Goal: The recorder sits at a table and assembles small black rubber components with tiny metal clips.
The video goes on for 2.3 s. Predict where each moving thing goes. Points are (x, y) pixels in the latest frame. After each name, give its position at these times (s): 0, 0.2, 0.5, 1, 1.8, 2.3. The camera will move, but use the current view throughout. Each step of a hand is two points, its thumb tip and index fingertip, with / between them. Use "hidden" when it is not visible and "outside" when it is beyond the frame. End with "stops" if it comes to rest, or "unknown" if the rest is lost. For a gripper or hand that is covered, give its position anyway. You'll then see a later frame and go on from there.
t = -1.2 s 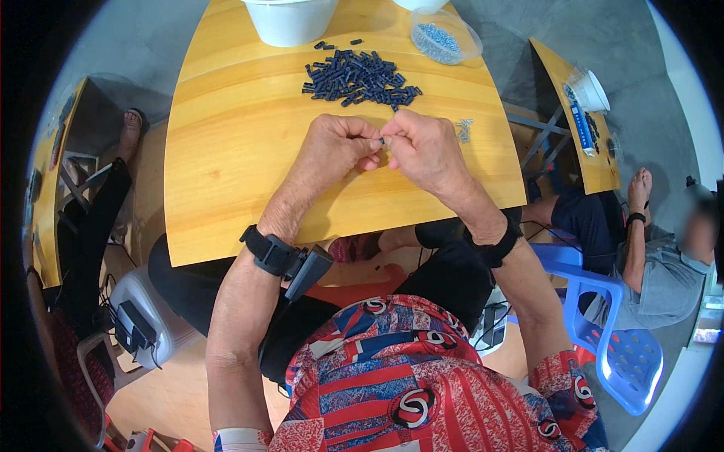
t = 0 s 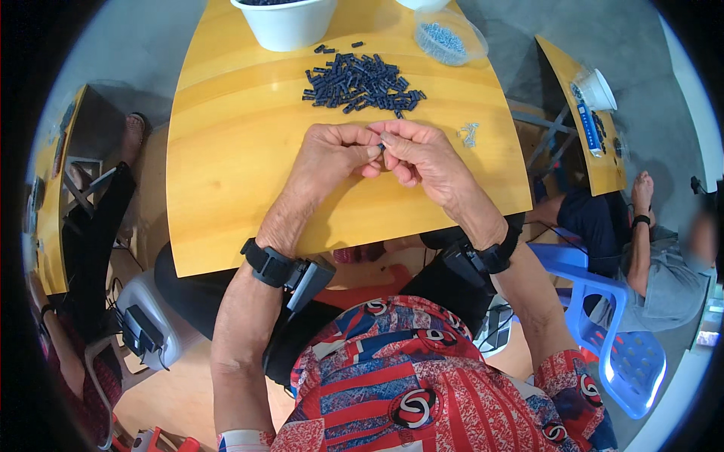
left hand: (377, 149)/(382, 152) (380, 145)/(387, 148) (376, 141)/(382, 142) (375, 140)/(379, 137) (376, 143)/(385, 145) (382, 159)/(385, 168)
right hand: (385, 135)/(371, 141) (393, 130)/(378, 135) (401, 135)/(389, 137) (381, 156)/(392, 140) (384, 152)/(390, 134) (384, 170)/(401, 159)

